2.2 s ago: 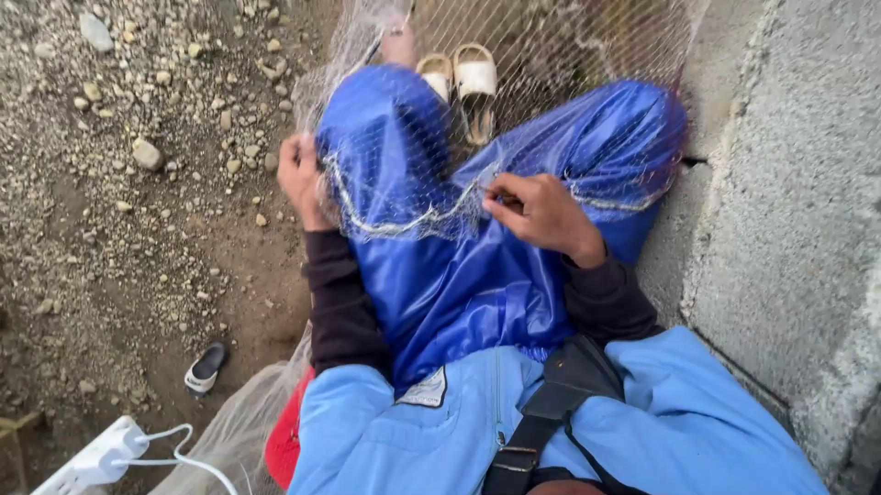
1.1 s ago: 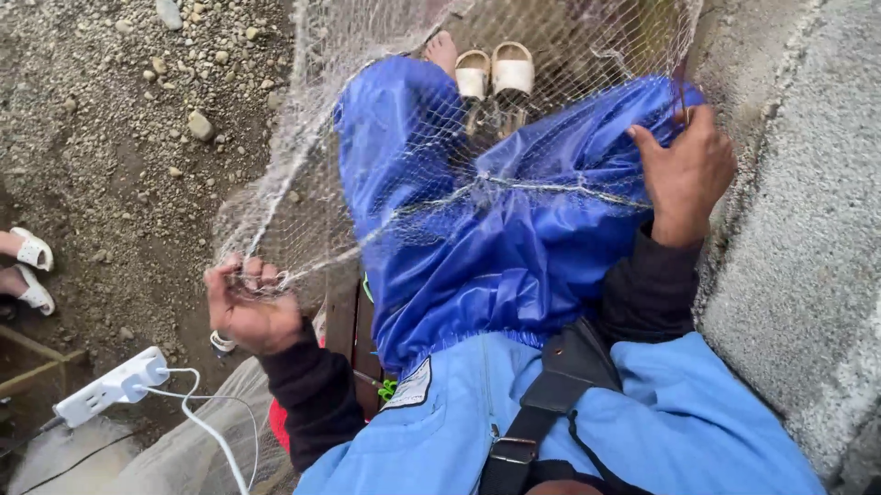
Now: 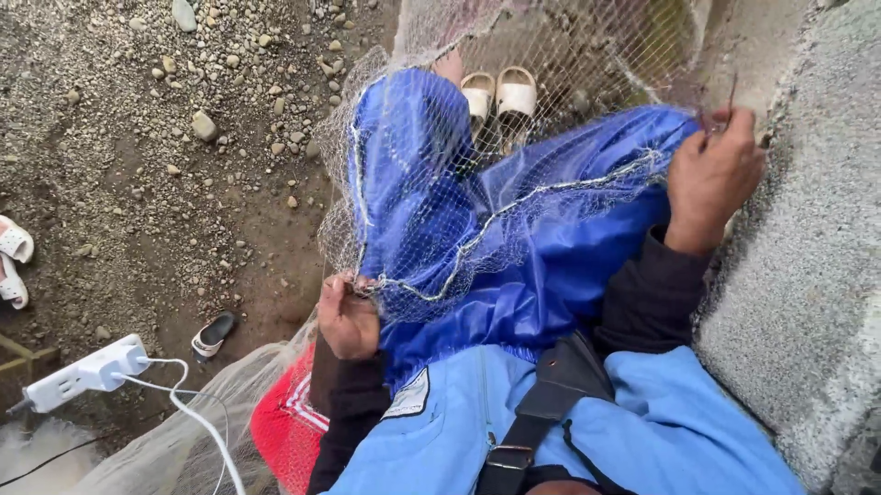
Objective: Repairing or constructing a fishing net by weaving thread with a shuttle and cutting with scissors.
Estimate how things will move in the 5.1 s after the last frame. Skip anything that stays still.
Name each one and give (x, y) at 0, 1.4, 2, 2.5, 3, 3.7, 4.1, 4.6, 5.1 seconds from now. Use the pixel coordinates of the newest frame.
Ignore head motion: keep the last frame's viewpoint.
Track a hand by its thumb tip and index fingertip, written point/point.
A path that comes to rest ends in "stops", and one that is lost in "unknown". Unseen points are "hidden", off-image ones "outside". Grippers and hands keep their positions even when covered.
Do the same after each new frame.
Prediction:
white mesh fishing net: (502, 138) (510, 184) (478, 121) (469, 72) (475, 82) (476, 152) (481, 205) (475, 119) (509, 81)
brown wooden netting shuttle: (730, 103) (794, 178) (701, 181) (642, 134) (649, 124) (700, 125) (806, 254) (755, 372) (748, 253)
left hand: (337, 284)/(342, 281) (309, 359)/(314, 357) (288, 306)/(304, 307) (294, 232)/(297, 231) (308, 234)/(310, 232) (296, 291)/(300, 291) (268, 320)/(282, 310) (271, 249)/(281, 230) (277, 222)/(285, 214)
right hand: (703, 135)/(714, 115) (768, 192)/(787, 197) (666, 167)/(691, 157) (612, 123)/(626, 126) (629, 114)/(635, 127) (679, 105)/(683, 127) (732, 241)/(746, 252) (676, 348)/(685, 340) (696, 255)/(697, 258)

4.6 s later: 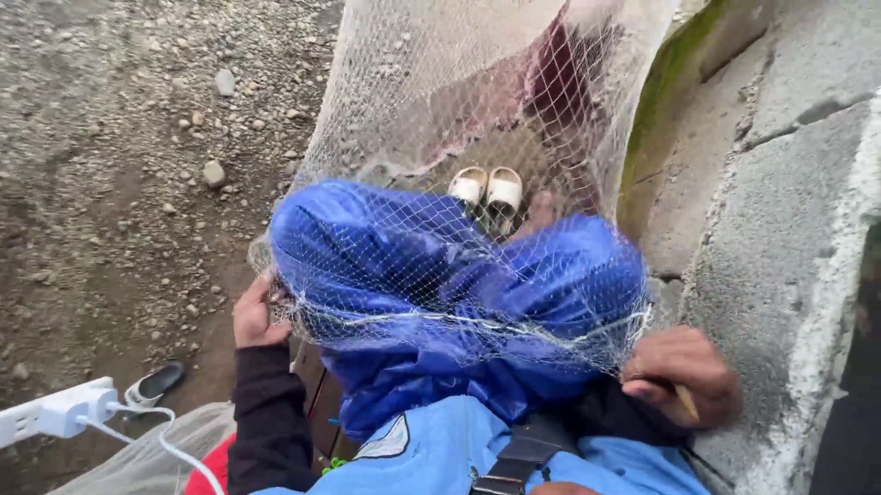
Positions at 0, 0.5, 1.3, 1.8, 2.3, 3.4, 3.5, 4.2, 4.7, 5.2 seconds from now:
white mesh fishing net: (475, 186) (504, 164) (487, 154) (482, 152) (486, 147) (481, 84) (491, 93) (500, 15) (509, 22) (502, 31)
brown wooden netting shuttle: (684, 399) (677, 307) (721, 292) (654, 39) hidden outside outside outside outside outside
green-handled scissors: (349, 346) (349, 346) (349, 346) (349, 346) (349, 346) hidden hidden hidden hidden (295, 279)
left hand: (270, 275)/(284, 260) (282, 252)/(292, 246) (295, 232)/(306, 221) (299, 228)/(297, 224) (325, 213)/(333, 217) (290, 208)/(289, 200) (299, 207)/(303, 201) (348, 350)/(335, 335) (357, 360)/(350, 346) (298, 290)/(288, 269)
right hand: (624, 377)/(631, 372) (639, 306)/(641, 311) (670, 267)/(658, 271) (607, 9)/(609, 49) outside/(637, 24) outside outside outside outside outside

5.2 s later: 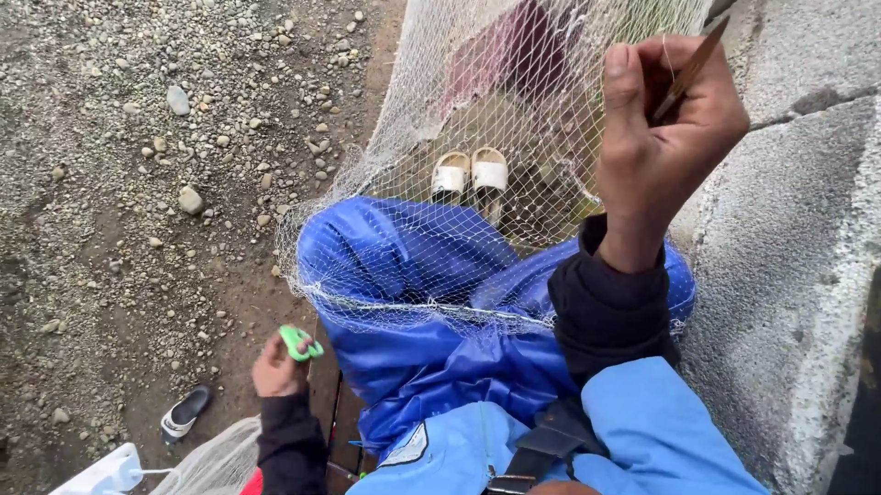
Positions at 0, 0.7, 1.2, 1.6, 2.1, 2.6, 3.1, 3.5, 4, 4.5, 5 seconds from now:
white mesh fishing net: (502, 162) (518, 158) (517, 155) (523, 157) stops
brown wooden netting shuttle: (690, 71) (661, 102) (670, 99) stops
green-handled scissors: (297, 341) (547, 152) (544, 150) (556, 128) (559, 124) (561, 126) (590, 149) (601, 129) (606, 113) (608, 111) (603, 130)
left hand: (301, 350)/(288, 329) (540, 216)/(570, 142) (531, 218)/(560, 141) (535, 187)/(561, 110) (537, 185)/(560, 109) (536, 187)/(561, 122) (564, 212)/(606, 144) (579, 189)/(611, 116) (580, 175)/(614, 99) (581, 171)/(615, 104) (572, 188)/(612, 121)
right hand: (623, 48)/(628, 64) (602, 77)/(614, 101) (614, 83)/(626, 104) (619, 84)/(628, 107) (619, 87)/(628, 110) (619, 85)/(628, 106) (616, 89)/(629, 105) (601, 88)/(625, 108) stops

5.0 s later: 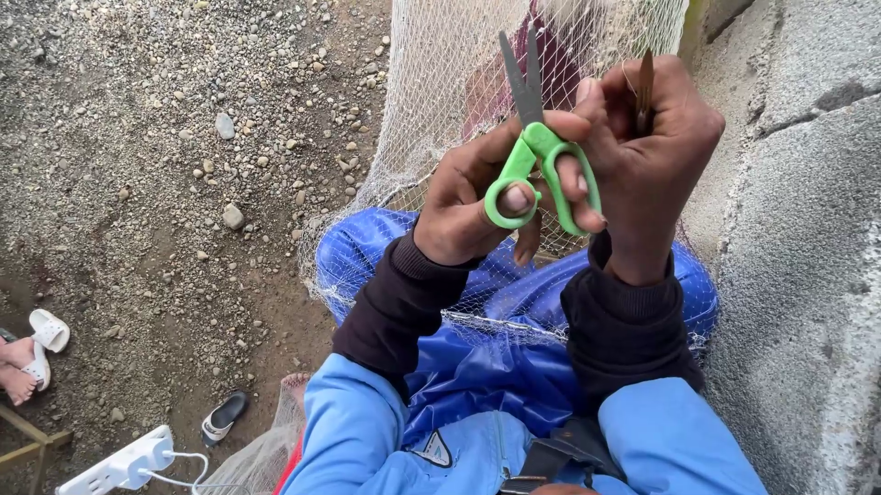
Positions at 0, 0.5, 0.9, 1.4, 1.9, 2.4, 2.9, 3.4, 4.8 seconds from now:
green-handled scissors: (537, 136) (538, 162) (540, 135) (539, 128) (541, 131) (542, 164) (545, 146) (543, 121) (547, 115)
left hand: (530, 192)/(574, 122) (536, 216)/(573, 147) (537, 189)/(575, 117) (533, 184)/(574, 113) (537, 188)/(572, 123) (549, 225)/(575, 148) (558, 205)/(571, 129) (557, 183)/(572, 113) (562, 174)/(579, 107)

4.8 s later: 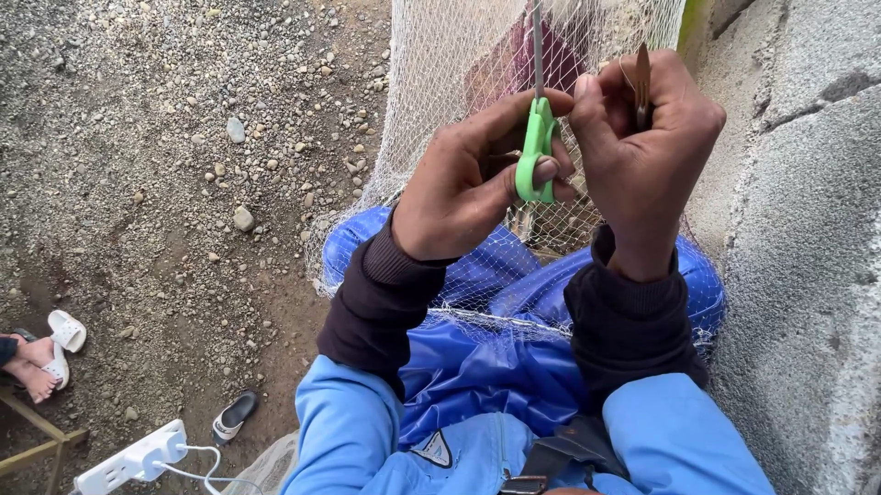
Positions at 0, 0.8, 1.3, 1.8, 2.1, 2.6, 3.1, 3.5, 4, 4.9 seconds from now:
white mesh fishing net: (505, 158) (506, 158) (506, 157) (502, 161) (498, 161) (481, 165) (487, 187) (480, 188) (479, 171) (494, 147)
brown wooden netting shuttle: (641, 85) (643, 86) (643, 79) (647, 86) (647, 85) (655, 87) (661, 108) (693, 109) (690, 93) (677, 82)
green-handled scissors: (540, 111) (537, 122) (539, 114) (537, 119) (527, 147) (594, 303) (680, 429) (692, 454) (605, 325) (517, 209)
left hand: (555, 170)/(571, 103) (548, 181)/(565, 106) (549, 177)/(568, 103) (551, 177)/(567, 111) (539, 205)/(556, 128) (570, 384)/(634, 301) (602, 481)/(712, 415) (614, 465)/(712, 390) (558, 399)/(643, 318) (503, 267)/(560, 193)
right hand: (581, 79)/(596, 99) (584, 80)/(599, 99) (584, 76)/(599, 96) (589, 77)/(602, 100) (589, 79)/(601, 101) (593, 73)/(606, 96) (593, 76)/(605, 105) (630, 80)/(644, 107) (609, 74)/(624, 96) (601, 73)/(613, 90)

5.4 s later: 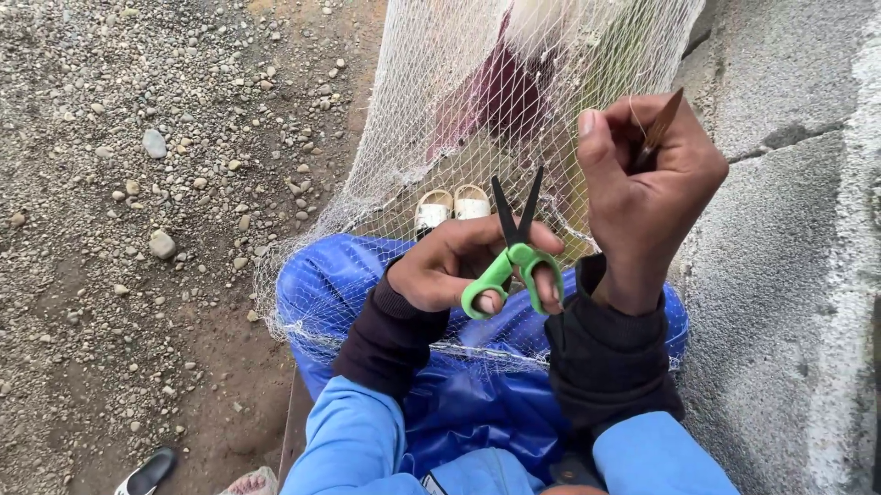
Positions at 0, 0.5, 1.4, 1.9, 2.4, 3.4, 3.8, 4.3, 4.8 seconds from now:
white mesh fishing net: (493, 172) (492, 170) (495, 171) (483, 174) (481, 178) (482, 174) (488, 174) (486, 177) (484, 193)
brown wooden netting shuttle: (657, 129) (649, 132) (666, 147) (687, 143) (686, 144) (678, 147) (671, 147) (659, 149) (682, 169)
green-handled scissors: (519, 253) (532, 241) (504, 208) (490, 212) (505, 205) (504, 180) (494, 259) (483, 265) (435, 388)
left hand: (498, 310)/(553, 243) (520, 301)/(569, 233) (503, 278)/(536, 189) (487, 271)/(508, 203) (487, 258)/(534, 190) (480, 229)/(532, 171) (472, 317)/(519, 251) (462, 322)/(509, 260) (425, 404)/(439, 370)
right hand: (593, 116)/(602, 129) (585, 120)/(596, 131) (604, 124)/(619, 150) (616, 118)/(628, 139) (616, 116)/(625, 136) (610, 120)/(620, 137) (604, 122)/(616, 140) (594, 122)/(608, 140) (614, 144)/(618, 155)

